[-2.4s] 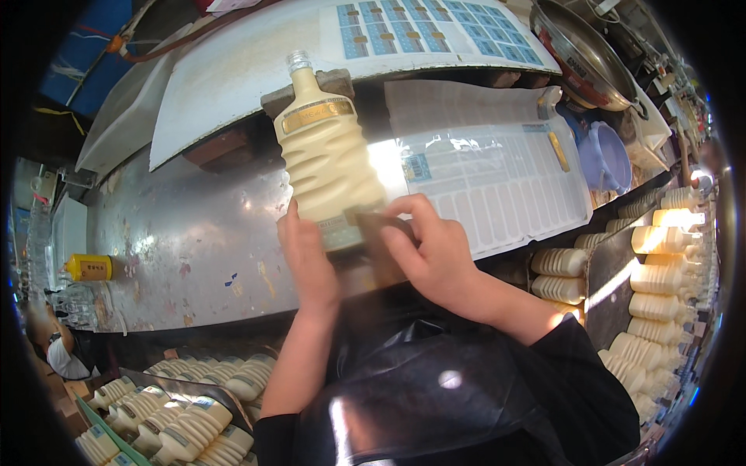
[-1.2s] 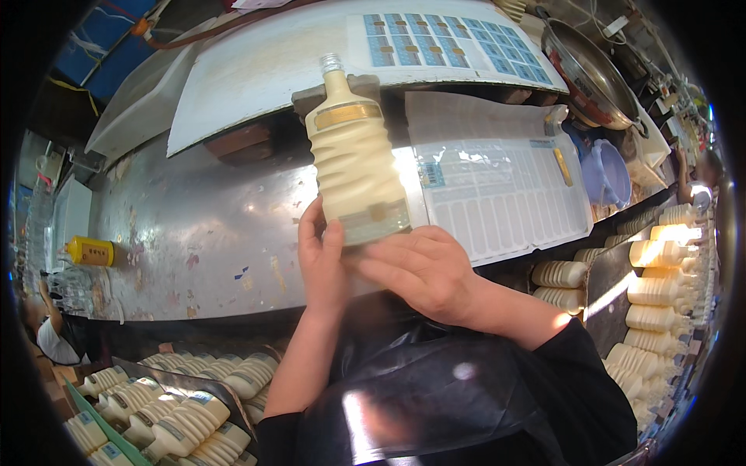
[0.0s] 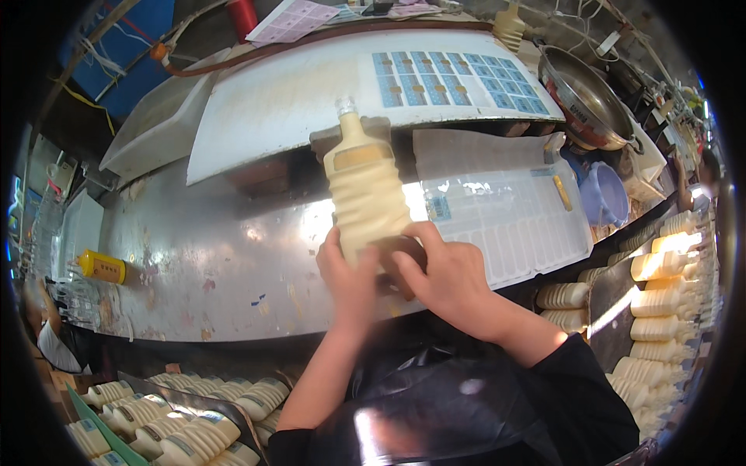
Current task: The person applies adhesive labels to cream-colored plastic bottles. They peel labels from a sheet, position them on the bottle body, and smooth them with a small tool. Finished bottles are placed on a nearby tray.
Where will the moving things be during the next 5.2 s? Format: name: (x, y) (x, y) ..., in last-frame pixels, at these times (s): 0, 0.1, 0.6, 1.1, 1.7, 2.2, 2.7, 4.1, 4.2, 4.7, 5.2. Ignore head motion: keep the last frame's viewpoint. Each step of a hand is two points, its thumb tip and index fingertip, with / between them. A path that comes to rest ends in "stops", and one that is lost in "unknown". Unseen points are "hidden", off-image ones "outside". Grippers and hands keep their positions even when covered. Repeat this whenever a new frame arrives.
cream ribbed bottle: (367, 200) (366, 199) (365, 195) (365, 199) (371, 202) (370, 174) (363, 201) (359, 201) (359, 201) (364, 196) (363, 195)
flat brown scraper: (399, 261) (419, 259) (426, 246) (434, 231) (408, 175) (408, 171) (408, 168) (517, 222) (507, 233) (512, 277) (513, 281)
narrow blue-grey label strip: (542, 172) (542, 172) (542, 172) (542, 172) (542, 172) (542, 172) (542, 172) (543, 172) (531, 176) (497, 219) (488, 256)
left hand: (367, 248)/(335, 226) (364, 250)/(333, 229) (341, 244)/(337, 221) (339, 242)/(322, 217) (332, 164)/(330, 162) (311, 198)/(325, 184) (375, 266)/(344, 227) unknown
right hand: (400, 254)/(409, 234) (421, 249)/(427, 233) (381, 272)/(380, 245) (441, 222)/(441, 204) (414, 164)/(407, 150) (331, 202)/(317, 180) (424, 163)/(418, 155) (529, 193)/(531, 184) (518, 207)/(518, 198) (515, 243)/(506, 230) (503, 289)/(499, 267)

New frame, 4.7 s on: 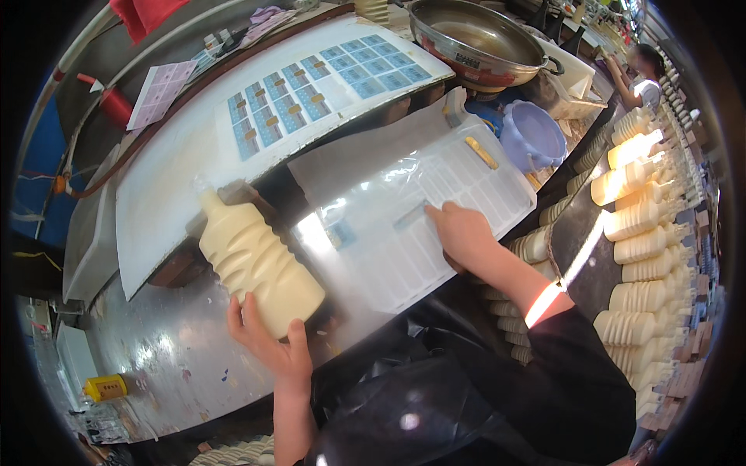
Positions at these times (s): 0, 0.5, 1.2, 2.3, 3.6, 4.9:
cream ribbed bottle: (256, 262) (255, 262) (265, 257) (265, 267) (264, 265) (275, 260)
flat brown scraper: (455, 263) (454, 271) (452, 286) hidden (308, 249) (333, 244)
narrow blue-grey label strip: (410, 217) (405, 271) (353, 284) (193, 239) (183, 249) (188, 248)
left hand: (294, 320)/(246, 295) (279, 300)/(217, 278) (296, 296)/(235, 268) (216, 240)/(222, 241) (219, 249)/(222, 235) (256, 262)/(232, 241)
right hand: (445, 228)/(432, 217) (447, 281)/(434, 262) (408, 259)/(410, 262) (292, 216)/(263, 219) (257, 219)/(265, 206) (278, 212)/(275, 202)

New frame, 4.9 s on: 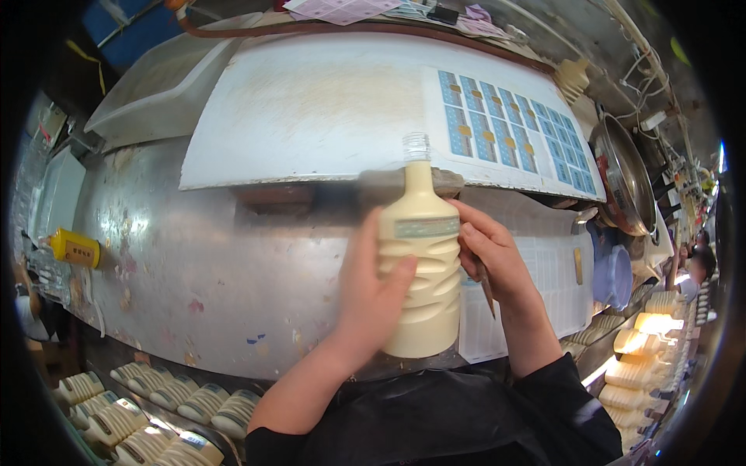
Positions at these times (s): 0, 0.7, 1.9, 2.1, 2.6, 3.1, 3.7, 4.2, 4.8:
flat brown scraper: (485, 285) (464, 303) (471, 280) (469, 280) (465, 283) (463, 280) (468, 273) (408, 166) (453, 185)
narrow blue-grey label strip: (425, 227) (397, 229) (405, 228) (407, 228) (406, 228) (407, 227) (414, 225) (393, 228) (407, 228)
left hand: (407, 258)/(377, 213) (373, 248)/(368, 210) (350, 222)/(363, 203) (352, 220)/(367, 202) (371, 222)/(371, 203) (375, 222)/(373, 206) (365, 217)/(376, 205) (374, 219)/(376, 204) (408, 261)/(366, 208)
right hand: (457, 225)/(441, 206) (447, 238)/(430, 208) (448, 215)/(427, 201) (445, 216)/(423, 204) (439, 219)/(424, 205) (437, 216)/(422, 206) (455, 209)/(433, 200) (427, 178)/(433, 141) (468, 184)/(469, 150)

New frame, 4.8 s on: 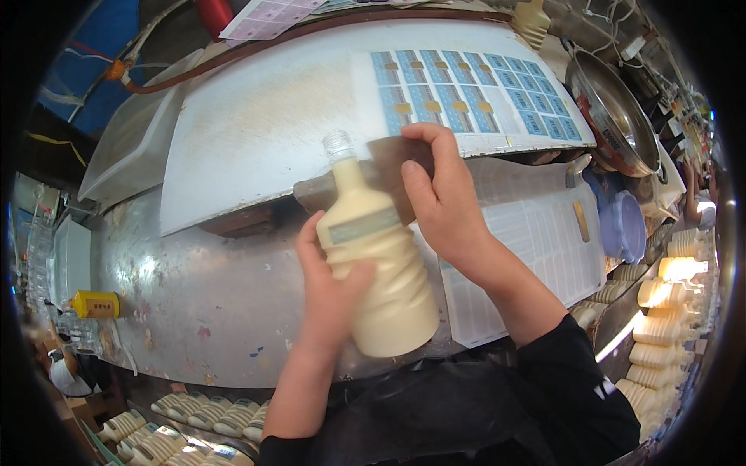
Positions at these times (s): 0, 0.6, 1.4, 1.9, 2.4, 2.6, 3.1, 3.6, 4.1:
cream ribbed bottle: (375, 263) (403, 310) (382, 261) (378, 263) (376, 261) (369, 274) (378, 266) (376, 262) (368, 258)
flat brown scraper: (395, 172) (310, 173) (398, 172) (391, 172) (375, 169) (321, 167) (342, 172) hidden hidden
narrow blue-grey label strip: (364, 226) (366, 225) (370, 223) (361, 226) (359, 226) (340, 234) (343, 231) (357, 222) (348, 213)
left hand: (367, 259)/(322, 213) (397, 254)/(335, 207) (346, 225)/(337, 210) (374, 274)/(322, 224) (393, 284)/(322, 230) (399, 279)/(334, 232) (402, 278)/(330, 225) (397, 277)/(315, 228) (381, 321)/(317, 271)
right hand: (410, 168)/(406, 131) (328, 190)/(324, 158) (409, 169)/(407, 136) (407, 170)/(403, 137) (389, 165)/(384, 132) (337, 183)/(332, 150) (363, 183)/(357, 154) (397, 224)/(387, 194) (453, 235)/(445, 221)

